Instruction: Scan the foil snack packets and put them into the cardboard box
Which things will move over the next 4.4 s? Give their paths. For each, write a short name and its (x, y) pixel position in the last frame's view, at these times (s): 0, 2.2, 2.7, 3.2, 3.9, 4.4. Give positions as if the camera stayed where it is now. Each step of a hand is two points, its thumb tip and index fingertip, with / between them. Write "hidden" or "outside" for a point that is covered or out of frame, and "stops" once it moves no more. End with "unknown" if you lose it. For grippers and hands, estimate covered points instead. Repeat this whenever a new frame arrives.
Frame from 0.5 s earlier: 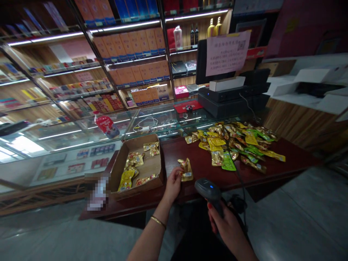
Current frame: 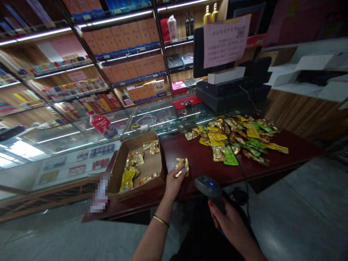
gold foil snack packet: (182, 167) (239, 156) stops
gold foil snack packet: (154, 149) (154, 149) (150, 148) (185, 171) stops
left hand: (186, 172)/(185, 165) (167, 146)/(170, 143) (156, 146)/(151, 140) (185, 173)/(180, 160) (192, 175)/(179, 160) (192, 176)/(184, 161)

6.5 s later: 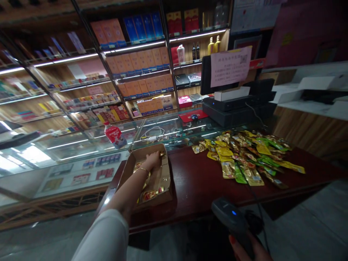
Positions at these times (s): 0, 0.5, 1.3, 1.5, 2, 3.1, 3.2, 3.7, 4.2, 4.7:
handheld barcode scanner: hidden (239, 216) (228, 209) (226, 209) (228, 209) hidden hidden hidden hidden (245, 212)
gold foil snack packet: (160, 154) (194, 176) (200, 184) (200, 184) (201, 184) (230, 138) hidden hidden hidden hidden
gold foil snack packet: (141, 171) (141, 171) (141, 171) (141, 171) (141, 171) (141, 171) (141, 171) (144, 171) (159, 156) (209, 181)
left hand: (163, 158)/(161, 154) (185, 177)/(192, 170) (202, 189)/(198, 172) (203, 190)/(197, 172) (203, 189)/(198, 173) (226, 153)/(226, 138) (210, 153)/(212, 141) (140, 178)/(146, 168) (163, 158)/(163, 155) (208, 182)/(202, 169)

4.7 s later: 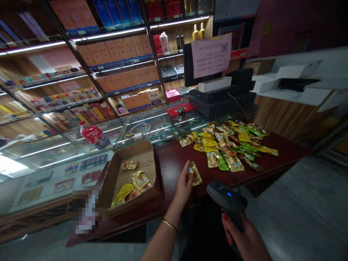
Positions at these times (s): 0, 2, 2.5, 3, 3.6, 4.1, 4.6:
gold foil snack packet: (129, 165) (129, 165) (133, 167) (167, 164) (184, 174) (186, 171) (191, 180)
left hand: (194, 175)/(188, 162) (182, 135)/(182, 131) (131, 174)/(137, 164) (176, 171)/(166, 157) (189, 178)/(182, 165) (190, 177)/(186, 167) (192, 175)/(187, 167)

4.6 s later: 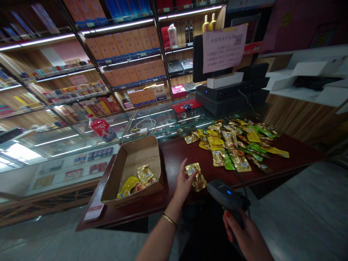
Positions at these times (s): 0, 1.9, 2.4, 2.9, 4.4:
gold foil snack packet: (145, 173) (145, 173) (145, 172) (158, 159) (194, 171)
left hand: (196, 171)/(191, 163) (225, 122)/(225, 118) (144, 174)/(148, 163) (161, 160)/(156, 148) (195, 178)/(198, 167)

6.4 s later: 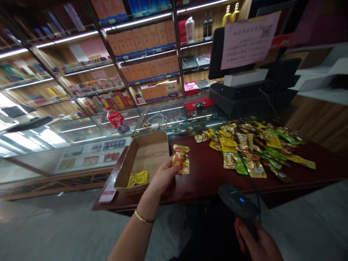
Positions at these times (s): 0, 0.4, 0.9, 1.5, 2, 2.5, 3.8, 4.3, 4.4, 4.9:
handheld barcode scanner: (238, 204) (240, 204) (232, 202) (227, 198) (226, 198) (224, 196) hidden hidden hidden (236, 206)
gold and red foil snack packet: (181, 159) (200, 174) (199, 173) (200, 175) (201, 174) (200, 173) hidden hidden hidden hidden
yellow snack packet: (138, 178) (138, 178) (138, 178) (138, 178) (138, 178) (138, 178) hidden hidden (140, 167) (195, 174)
left hand: (182, 166)/(184, 159) (194, 172)/(203, 171) (198, 172)/(197, 164) (199, 174)/(200, 165) (200, 176)/(201, 165) (201, 175)/(202, 167) (210, 124)/(211, 119) unknown
right hand: (237, 220)/(237, 232) (239, 221)/(240, 233) (230, 217)/(232, 228) (226, 213)/(227, 223) (225, 213)/(226, 220) (223, 211)/(224, 218) unknown

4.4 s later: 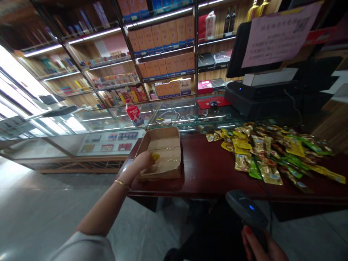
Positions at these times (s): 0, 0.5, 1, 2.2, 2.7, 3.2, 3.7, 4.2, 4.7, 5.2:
handheld barcode scanner: hidden (246, 205) (233, 207) hidden hidden (232, 223) outside outside (162, 243) (168, 207)
yellow snack packet: (153, 157) (204, 170) (205, 169) (258, 120) (294, 146) stops
left hand: (156, 163)/(156, 160) (208, 166)/(205, 165) (207, 166)/(206, 165) (262, 113)/(258, 112) (249, 134)/(253, 132) outside/(229, 219) outside outside outside/(173, 250) (174, 224)/(178, 217)

